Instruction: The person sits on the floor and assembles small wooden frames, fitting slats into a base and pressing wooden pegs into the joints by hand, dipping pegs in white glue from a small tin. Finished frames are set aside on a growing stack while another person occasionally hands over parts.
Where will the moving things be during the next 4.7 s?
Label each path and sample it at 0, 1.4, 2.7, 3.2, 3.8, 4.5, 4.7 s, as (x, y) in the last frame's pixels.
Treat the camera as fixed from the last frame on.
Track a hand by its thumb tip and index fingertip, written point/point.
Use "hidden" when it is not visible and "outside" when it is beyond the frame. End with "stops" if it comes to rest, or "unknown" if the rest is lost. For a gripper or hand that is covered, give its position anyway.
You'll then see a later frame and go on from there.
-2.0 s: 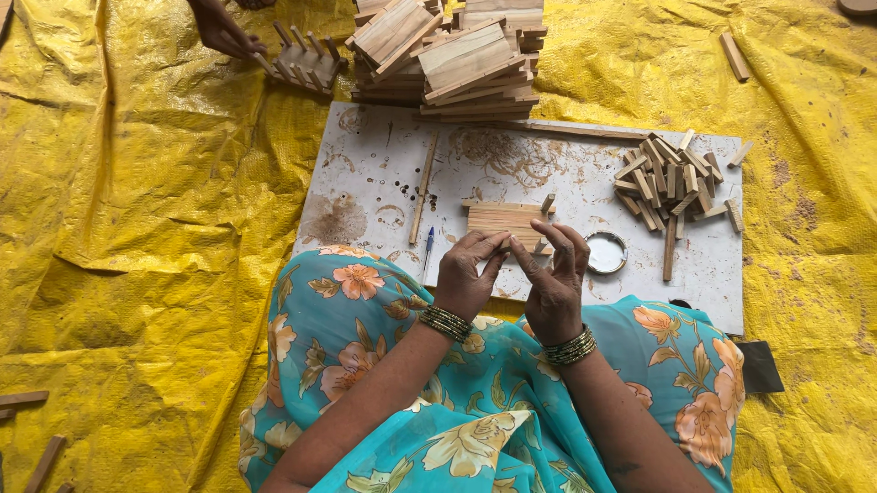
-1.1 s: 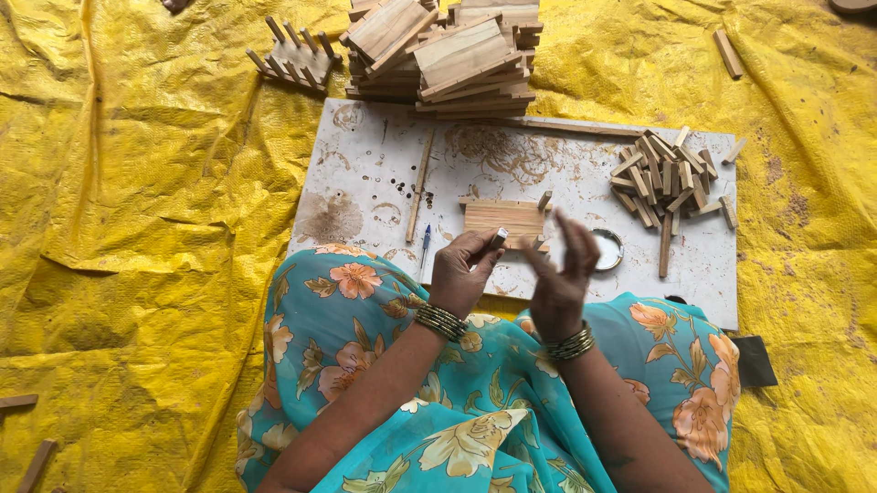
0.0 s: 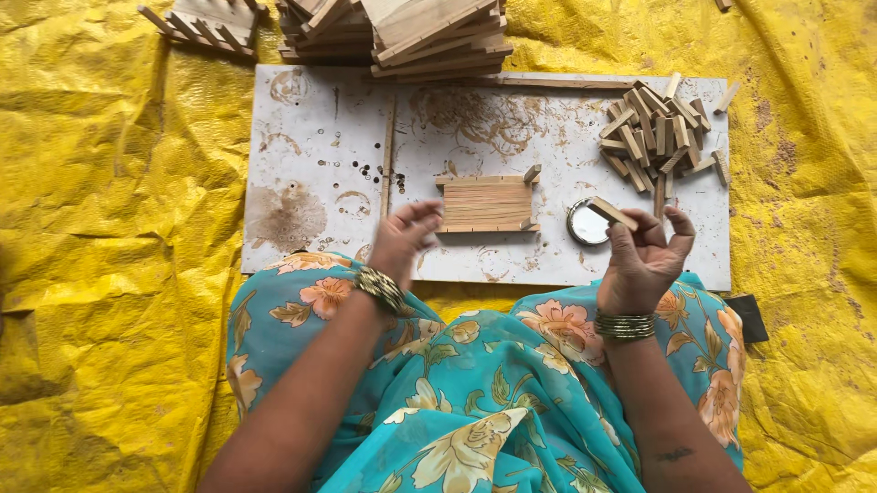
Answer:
flat wooden base with side rails: (486, 204) (482, 201) (481, 182) stops
short wooden peg: (612, 214) (637, 167) (539, 197) (518, 196) (478, 180) (486, 183) (497, 186)
left hand: (437, 222)/(437, 208) (463, 240)/(465, 167) (485, 189)/(485, 169) (500, 210)/(518, 176) (478, 182)/(482, 167) (488, 188)/(488, 173) (496, 193)/(502, 174)
right hand: (616, 226)/(667, 207) (639, 172)/(695, 155) (536, 205)/(572, 170) (507, 212)/(543, 169) (616, 172)/(686, 128) (598, 163)/(624, 125) (593, 161)/(621, 124)

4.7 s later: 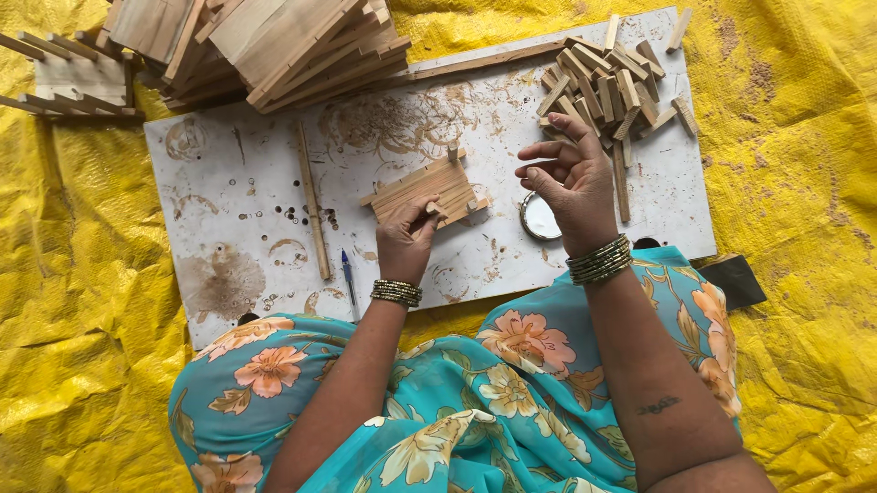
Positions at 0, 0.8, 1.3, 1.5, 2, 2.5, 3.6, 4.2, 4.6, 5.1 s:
left hand: (437, 216)/(438, 196) (441, 217)/(440, 198) (441, 219)/(442, 201) (442, 220)/(441, 202) (443, 220)/(442, 204) (444, 218)/(442, 204) (446, 219)/(445, 206) (448, 219)/(446, 207) (446, 221)/(445, 209) (452, 226)/(440, 195)

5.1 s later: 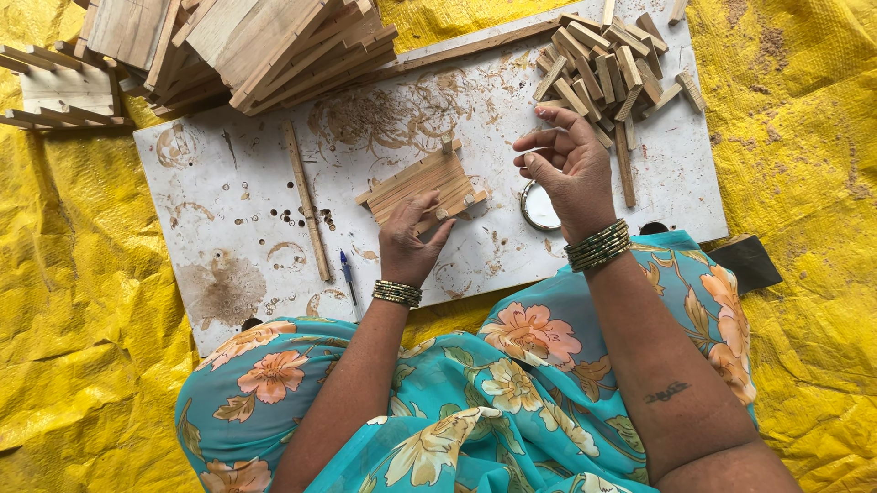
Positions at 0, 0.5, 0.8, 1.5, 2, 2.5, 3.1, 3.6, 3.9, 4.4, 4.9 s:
short wooden peg: hidden hidden hidden hidden (609, 205) (450, 315) (451, 290) stops
left hand: (453, 222)/(438, 190) (382, 224)/(369, 204) (275, 301)/(279, 281) (322, 237)/(342, 226) (379, 291)/(380, 275) (444, 324)/(444, 311) (449, 301)/(446, 289) stops
right hand: (527, 157)/(539, 115) (629, 135)/(658, 98) (702, 150)/(746, 120) (600, 108)/(663, 62) (598, 199)/(637, 161) (482, 301)/(475, 257) (573, 241)/(535, 203) (587, 229)/(549, 200) (600, 225)/(559, 198) (594, 238)/(566, 199) (591, 231)/(563, 199)

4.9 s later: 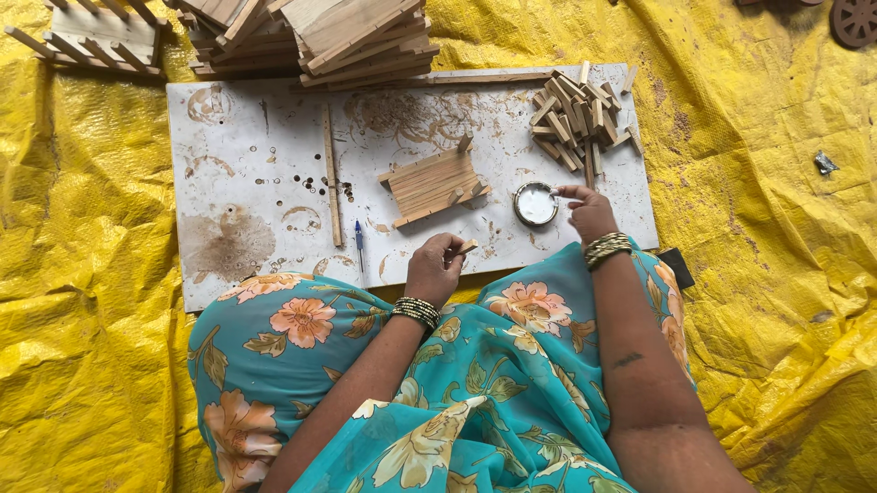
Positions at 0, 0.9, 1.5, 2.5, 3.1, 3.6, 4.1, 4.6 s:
short wooden peg: (466, 246) (463, 231) (463, 231) (458, 226) (433, 222) (418, 195) (435, 195) (432, 199)
left hand: (463, 256)/(460, 248) (465, 238)/(465, 229) (463, 238)/(464, 226) (460, 236)/(460, 222) (437, 227)/(430, 220) (422, 200)/(417, 188) (437, 199)/(438, 188) (433, 204)/(436, 193)
right hand: (571, 216)/(552, 189) (510, 243)/(473, 220) (504, 234)/(468, 220) (505, 231)/(472, 215) (545, 207)/(535, 181) (522, 189)/(514, 167) (519, 183)/(506, 161) (518, 181)/(505, 162)

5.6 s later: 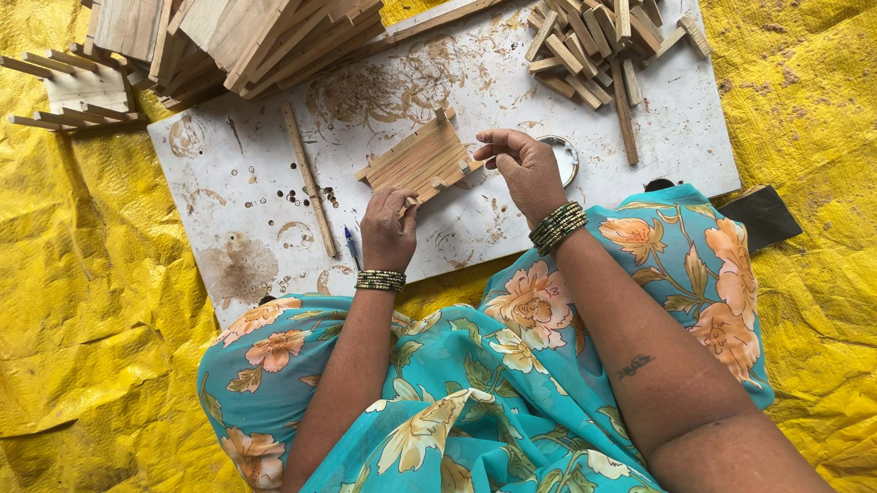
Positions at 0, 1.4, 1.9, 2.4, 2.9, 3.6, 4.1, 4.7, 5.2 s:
left hand: (416, 208)/(415, 196) (417, 205)/(415, 195) (416, 203)/(413, 196) (416, 202)/(414, 196) (417, 203)/(414, 193) (420, 207)/(413, 191) (418, 206)/(414, 196) (407, 201)/(383, 173) (341, 209)/(336, 190)
right hand: (501, 159)/(479, 138) (499, 163)/(477, 143) (492, 167)/(477, 145) (492, 167)/(477, 145) (491, 167)/(477, 144) (493, 167)/(480, 144) (493, 167)/(481, 144) (511, 159)/(495, 135) (550, 157)/(544, 128)

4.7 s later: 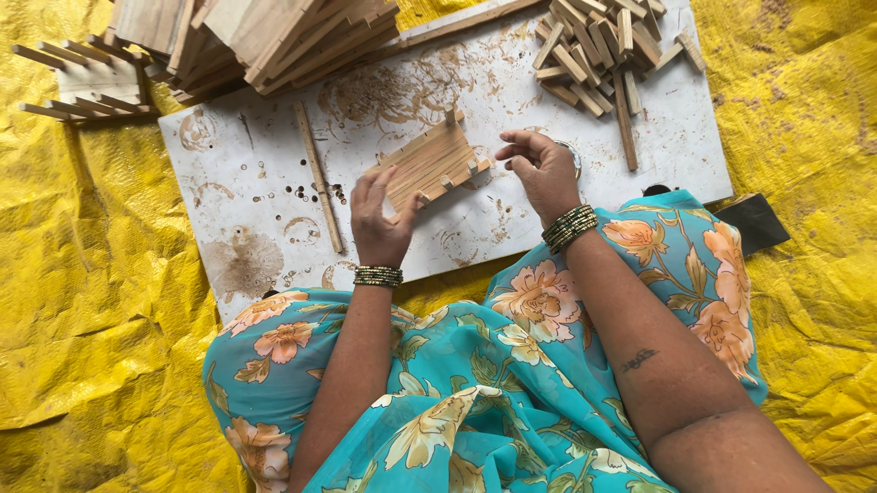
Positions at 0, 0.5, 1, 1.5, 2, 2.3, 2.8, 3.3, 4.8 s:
short wooden peg: hidden hidden hidden hidden hidden hidden hidden (695, 50) (454, 253)
left hand: (416, 197)/(394, 169) (355, 201)/(350, 182) (305, 239)/(300, 219) (340, 240)/(331, 221) (389, 240)/(350, 195) (420, 264)/(421, 210) (402, 256)/(344, 209) (376, 231)/(326, 192) (445, 270)/(445, 248)
right hand: (518, 159)/(503, 136) (555, 158)/(550, 130) (577, 164)/(580, 123) (594, 167)/(601, 123) (598, 168)/(607, 117) (593, 167)/(602, 117) (622, 151)/(648, 104) (680, 42)/(720, 9) (471, 265)/(475, 217)

